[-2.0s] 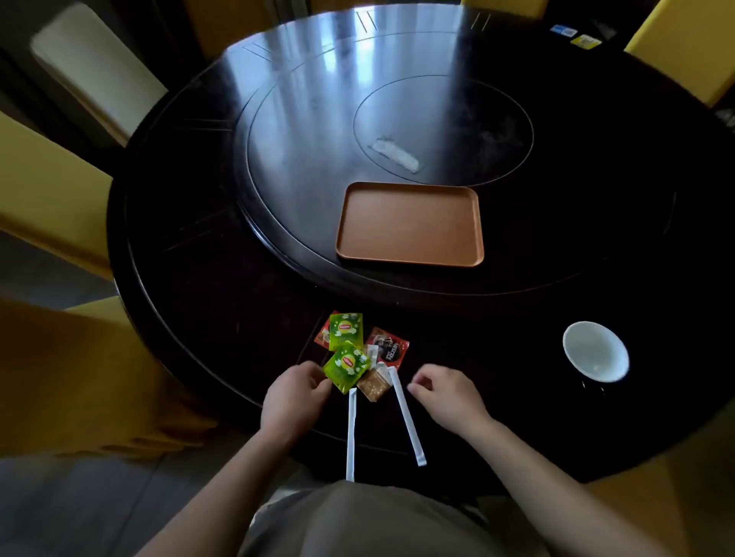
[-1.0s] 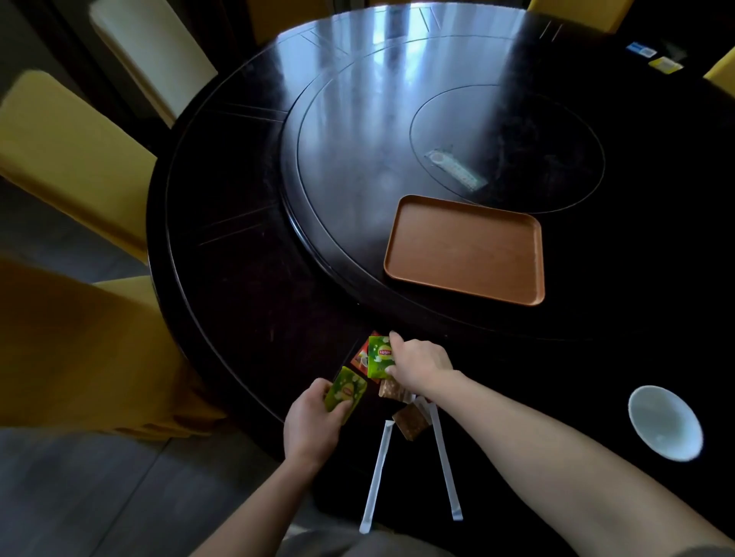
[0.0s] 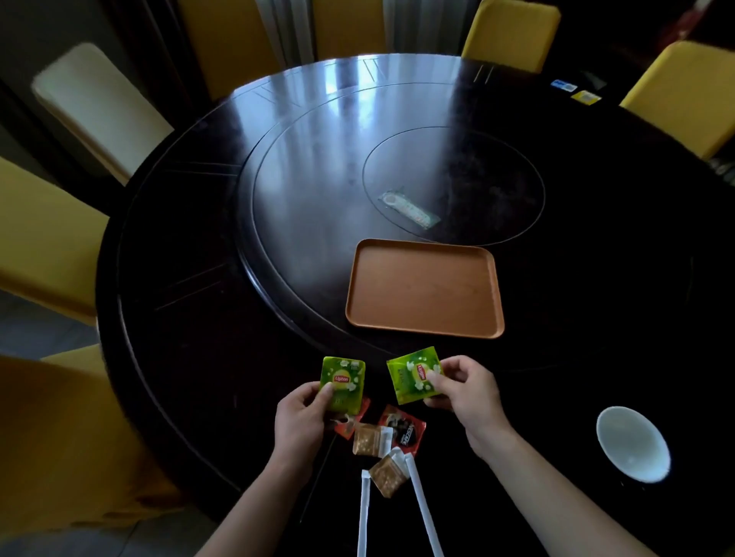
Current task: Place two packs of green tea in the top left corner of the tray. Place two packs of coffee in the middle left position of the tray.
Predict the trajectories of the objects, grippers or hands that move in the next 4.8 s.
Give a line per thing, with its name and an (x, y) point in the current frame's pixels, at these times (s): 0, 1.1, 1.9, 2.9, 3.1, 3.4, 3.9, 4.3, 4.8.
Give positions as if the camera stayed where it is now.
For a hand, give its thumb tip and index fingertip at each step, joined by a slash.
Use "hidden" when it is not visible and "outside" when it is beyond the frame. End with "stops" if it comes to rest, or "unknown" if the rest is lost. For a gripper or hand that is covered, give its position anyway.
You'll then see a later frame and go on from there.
green tea packet: (342, 384) (387, 273) (383, 263) (378, 256) stops
green tea packet: (416, 374) (429, 281) (413, 269) (408, 259) stops
red Nescafe coffee packet: (349, 420) (349, 420) (349, 420) (349, 420) (349, 420) (349, 420) (349, 420) (349, 420) (349, 405)
left hand: (329, 386)/(339, 389) (380, 283)/(373, 271) (389, 283)/(390, 265) (382, 279)/(385, 261) (381, 279)/(385, 261) (379, 280)/(384, 260) (366, 315)/(366, 309) (337, 416)/(335, 408) (347, 411)/(332, 402)
right hand: (427, 374)/(432, 374) (445, 276)/(454, 264) (416, 287)/(417, 271) (410, 270)/(413, 259) (409, 270)/(413, 259) (410, 270)/(414, 258) (423, 294)/(423, 285) (433, 427)/(430, 419) (419, 430)/(429, 409)

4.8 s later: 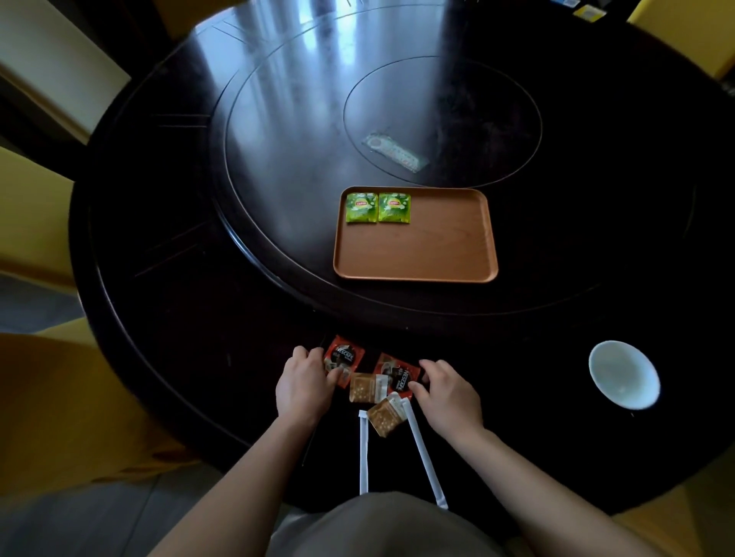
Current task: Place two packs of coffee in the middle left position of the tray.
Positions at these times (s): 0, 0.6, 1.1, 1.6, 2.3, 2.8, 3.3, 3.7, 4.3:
red Nescafe coffee packet: (342, 359) (342, 360) (337, 361) (330, 364) (349, 295) (359, 247) stops
red Nescafe coffee packet: (396, 376) (395, 375) (398, 379) (422, 370) (428, 323) (418, 252) (407, 258) (404, 258) (396, 249)
left hand: (339, 364)/(324, 357) (338, 368)/(322, 355) (330, 365)/(325, 363) (322, 370)/(322, 367) (339, 293)/(336, 285) (352, 240)/(345, 236) (361, 259)/(356, 247) (364, 257)/(362, 251) (363, 261)/(363, 248)
right hand: (411, 378)/(421, 357) (411, 386)/(413, 377) (419, 386)/(416, 377) (446, 381)/(442, 370) (442, 300)/(444, 288) (425, 223)/(424, 215) (413, 248)/(418, 242) (410, 258)/(408, 247) (407, 246)/(396, 238)

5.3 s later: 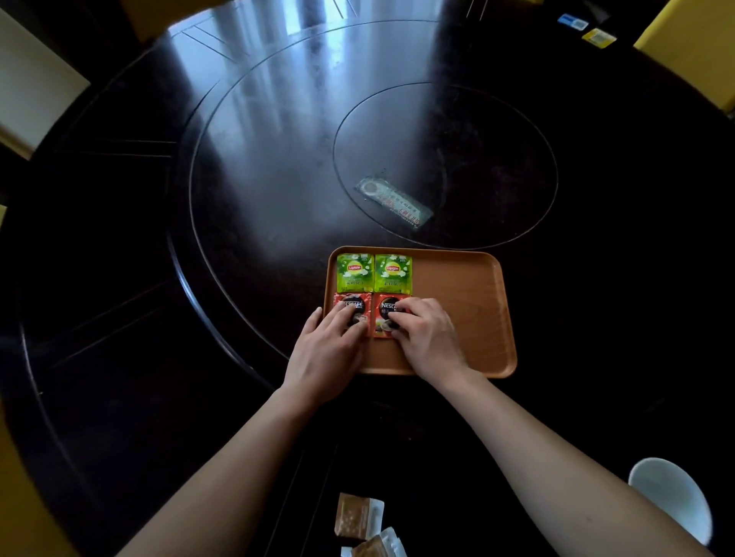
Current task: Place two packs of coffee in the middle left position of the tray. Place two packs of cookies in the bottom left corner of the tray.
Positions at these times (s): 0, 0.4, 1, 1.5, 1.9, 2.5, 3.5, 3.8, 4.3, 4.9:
clear-wrapped brown cookie pack: (358, 517) (358, 517) (358, 517) (358, 517) (358, 517) (359, 517) (359, 512) (358, 515) (327, 523) (345, 445)
clear-wrapped brown cookie pack: (379, 546) (379, 546) (379, 546) (379, 546) (379, 546) (374, 549) (382, 538) (382, 543) (378, 536) (420, 435)
left hand: (358, 344)/(362, 321) (359, 349)/(363, 323) (356, 336)/(356, 312) (362, 310)/(359, 287) (349, 344)/(350, 325) (355, 532)/(347, 481) (350, 510)/(347, 508) (351, 515)/(345, 522) (329, 534)/(325, 530) (329, 438)/(332, 435)
right hand: (397, 329)/(392, 314) (395, 329)/(392, 315) (399, 328)/(396, 310) (396, 325)/(398, 298) (415, 339)/(415, 323) outside/(387, 523) (392, 543)/(392, 525) (392, 542)/(397, 543) (395, 532)/(402, 540) (443, 445)/(449, 452)

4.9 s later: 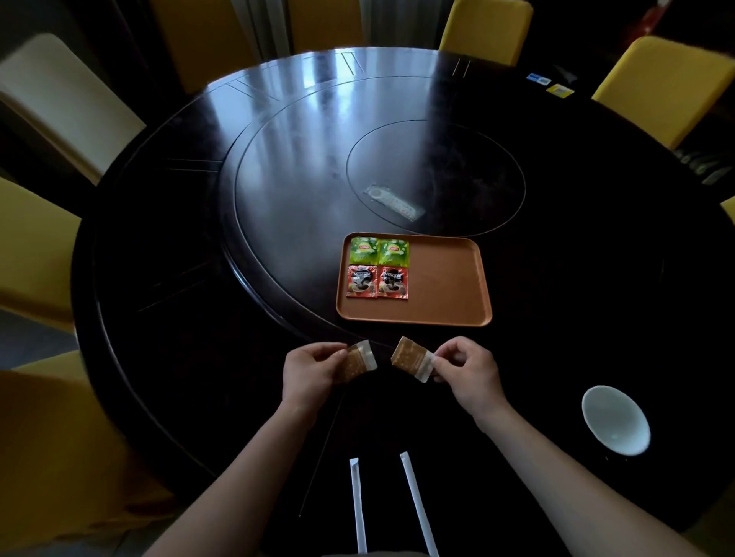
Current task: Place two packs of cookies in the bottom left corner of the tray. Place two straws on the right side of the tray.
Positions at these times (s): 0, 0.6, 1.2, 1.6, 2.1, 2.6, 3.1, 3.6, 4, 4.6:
clear-wrapped brown cookie pack: (356, 362) (364, 303) stops
clear-wrapped brown cookie pack: (413, 359) (398, 304) (396, 309) (393, 308) (392, 308) (394, 305) (400, 310) stops
white paper-wrapped straw: (358, 505) (358, 505) (358, 505) (358, 505) (358, 505) (358, 505) (358, 505) (353, 514) (349, 467) (359, 444)
white paper-wrapped straw: (419, 505) (419, 505) (419, 505) (419, 505) (419, 505) (419, 505) (419, 505) (414, 508) (402, 475) (432, 433)
left hand: (344, 352)/(347, 347) (358, 292)/(362, 289) (364, 332)/(366, 315) (371, 330)/(372, 310) (372, 331)/(370, 313) (370, 330)/(367, 307) (356, 440)/(340, 449) (368, 490)/(350, 492) (347, 490)/(349, 500) (373, 428)/(373, 431)
right hand: (431, 358)/(435, 359) (410, 296)/(412, 296) (402, 307)/(409, 302) (398, 308)/(407, 301) (397, 306)/(406, 299) (404, 304)/(411, 302) (413, 434)/(422, 442) (404, 493)/(421, 490) (421, 486)/(422, 488) (433, 426)/(439, 414)

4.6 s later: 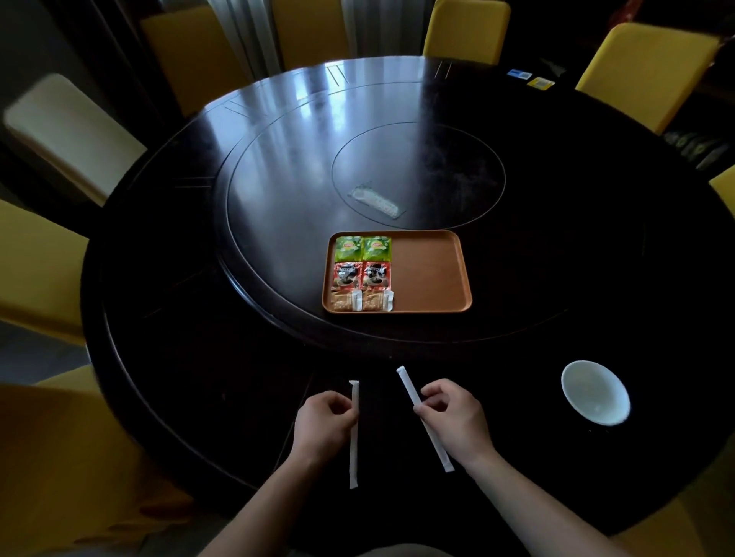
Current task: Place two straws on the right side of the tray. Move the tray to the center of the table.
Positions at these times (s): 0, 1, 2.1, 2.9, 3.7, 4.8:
white paper-wrapped straw: (354, 433) (410, 279) (412, 275) (416, 265) (427, 183) (427, 183)
white paper-wrapped straw: (425, 419) (445, 279) (439, 272) (436, 264) (443, 181) (443, 181)
brown rectangular tray: (396, 271) (396, 271) (396, 271) (396, 271) (397, 271) (403, 250)
left hand: (357, 410)/(357, 412) (413, 256)/(413, 258) (414, 287)/(412, 269) (415, 276)/(410, 261) (331, 282)/(323, 284) (336, 260)/(337, 261)
right hand: (414, 405)/(420, 394) (441, 262)/(447, 257) (437, 276)/(439, 270) (437, 273)/(440, 267) (470, 281)/(475, 282) (476, 263)/(476, 267)

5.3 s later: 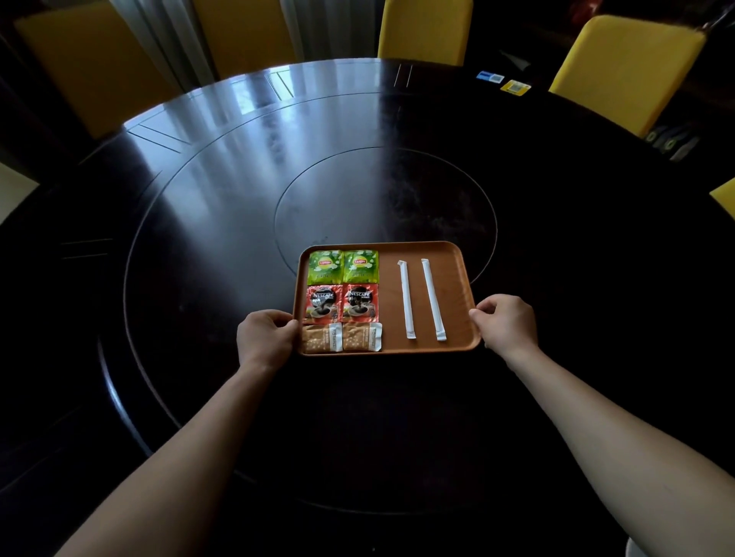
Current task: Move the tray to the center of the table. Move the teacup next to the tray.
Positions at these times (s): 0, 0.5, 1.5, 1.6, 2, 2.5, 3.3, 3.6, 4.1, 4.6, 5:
brown rectangular tray: (386, 299) (382, 275) (384, 276) (384, 275) (384, 260) (383, 237) (381, 219) stops
left hand: (296, 321)/(300, 321) (301, 297)/(305, 298) (334, 332)/(310, 306) (332, 329)/(312, 304) (333, 309)/(316, 287) (336, 282)/(318, 261) (337, 262)/(321, 242) (337, 262)/(321, 241) (335, 262)/(314, 240) (363, 339)/(359, 317) (414, 460)/(418, 441)
right hand: (472, 308)/(472, 315) (462, 285)/(463, 291) (438, 325)/(463, 307) (438, 323)/(462, 305) (437, 303)/(458, 286) (434, 275)/(455, 260) (430, 256)/(446, 240) (431, 255)/(446, 240) (431, 257)/(451, 239) (464, 296)/(474, 283) (553, 490)/(552, 484)

